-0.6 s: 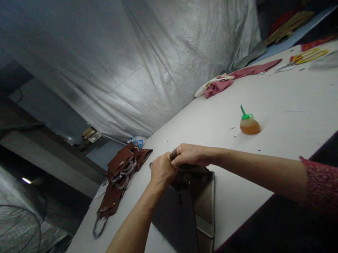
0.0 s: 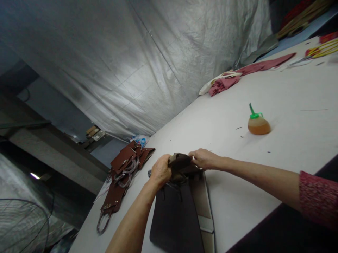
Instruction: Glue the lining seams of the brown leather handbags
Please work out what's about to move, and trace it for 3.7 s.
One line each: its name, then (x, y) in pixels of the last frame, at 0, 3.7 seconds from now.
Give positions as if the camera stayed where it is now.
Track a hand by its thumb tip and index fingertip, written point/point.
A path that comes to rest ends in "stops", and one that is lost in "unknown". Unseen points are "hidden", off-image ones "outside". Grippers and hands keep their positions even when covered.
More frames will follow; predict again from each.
dark brown leather handbag: (180, 207) (206, 215)
left hand: (169, 165)/(172, 163) (199, 168)/(196, 172)

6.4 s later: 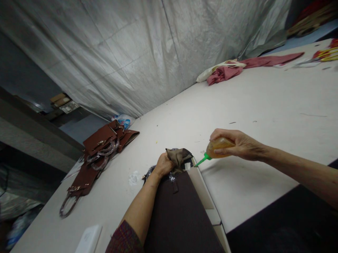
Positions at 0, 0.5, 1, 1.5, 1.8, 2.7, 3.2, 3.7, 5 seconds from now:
glue bottle with green nozzle: (219, 148) (226, 156) (234, 168) (241, 180) (245, 188) (245, 186) (249, 191) (254, 193) hidden
dark brown leather handbag: (183, 211) (182, 214) (183, 218) (184, 219) (185, 220) (184, 220) (184, 220) (183, 221) (184, 179)
left hand: (184, 161)/(183, 160) (184, 161)/(182, 161) (183, 162)/(182, 161) (184, 161)/(184, 159) (186, 160)/(185, 158) (184, 162)/(179, 160) (186, 162)/(176, 162) (185, 162)/(177, 161) (157, 156)/(157, 161)
right hand: (215, 153)/(213, 145) (219, 159)/(217, 150) (227, 171)/(224, 161) (238, 186)/(231, 175) (240, 194)/(233, 183) (239, 189)/(236, 180) (242, 192)/(238, 184) (249, 200)/(243, 188) unknown

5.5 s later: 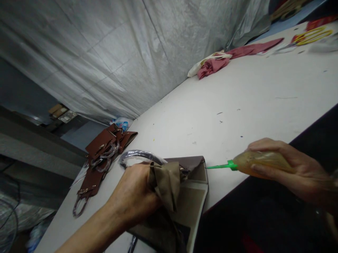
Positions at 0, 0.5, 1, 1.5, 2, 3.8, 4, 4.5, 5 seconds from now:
glue bottle with green nozzle: (259, 163) (236, 168) (236, 163) (238, 169) (240, 169) (247, 175) (246, 184) (248, 186) (257, 208)
left hand: (162, 187)/(162, 197) (164, 188)/(161, 197) (165, 190)/(161, 197) (167, 194)/(160, 201) (167, 197)/(163, 202) (171, 223)/(174, 223) (174, 223)/(177, 219) (174, 218)/(176, 220) (181, 216)/(180, 217)
right hand: (249, 164)/(250, 151) (228, 169)/(226, 161) (231, 168)/(229, 160) (233, 175)/(228, 165) (233, 173)/(229, 164) (236, 176)/(235, 166) (239, 187)/(236, 179) (242, 193)/(238, 181) (247, 207)/(241, 195)

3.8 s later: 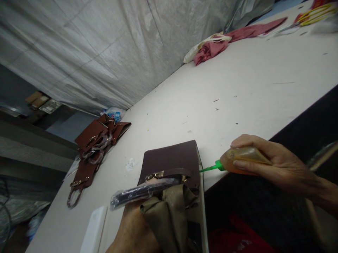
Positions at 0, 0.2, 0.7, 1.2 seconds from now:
glue bottle with green nozzle: (242, 160) (240, 170) (243, 171) (252, 192)
left hand: (166, 210)/(169, 210) (169, 211)/(172, 206) (169, 205)/(170, 207) (176, 203)/(174, 204)
right hand: (231, 162)/(231, 152) (234, 172)/(230, 164) (237, 178)/(234, 167) (242, 191)/(236, 180)

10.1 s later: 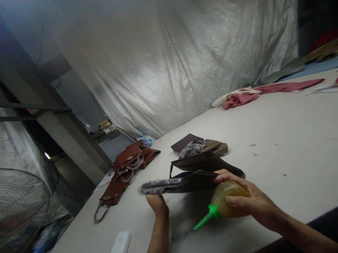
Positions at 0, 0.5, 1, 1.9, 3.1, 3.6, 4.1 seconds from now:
glue bottle with green nozzle: (229, 200) (233, 223) (244, 231) outside (246, 231) (253, 221) (286, 221)
dark brown leather handbag: (200, 176) (204, 192) (210, 201) (200, 203) (210, 196) (202, 187) (202, 202)
right hand: (227, 196)/(217, 182) (235, 234)/(222, 210) (236, 237)/(230, 219) outside/(231, 250) (248, 236)/(234, 219) (255, 226)/(239, 210) (275, 204)/(253, 196)

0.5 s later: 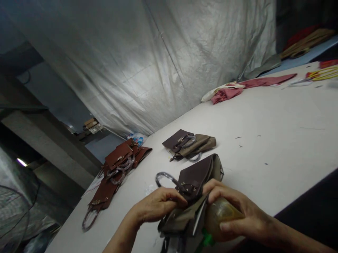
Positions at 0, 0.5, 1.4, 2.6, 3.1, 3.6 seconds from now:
glue bottle with green nozzle: (222, 219) (232, 227) outside (234, 227) (241, 216) (270, 211)
dark brown leather handbag: (194, 190) (200, 198) (190, 201) (200, 194) (192, 185) (192, 199)
left hand: (179, 208)/(190, 211) (180, 236)/(180, 238) (197, 195)/(176, 158) unknown
right hand: (224, 230)/(212, 206) (225, 233)/(219, 215) outside/(220, 248) (236, 233)/(223, 215) (243, 222)/(228, 205) (261, 195)/(240, 188)

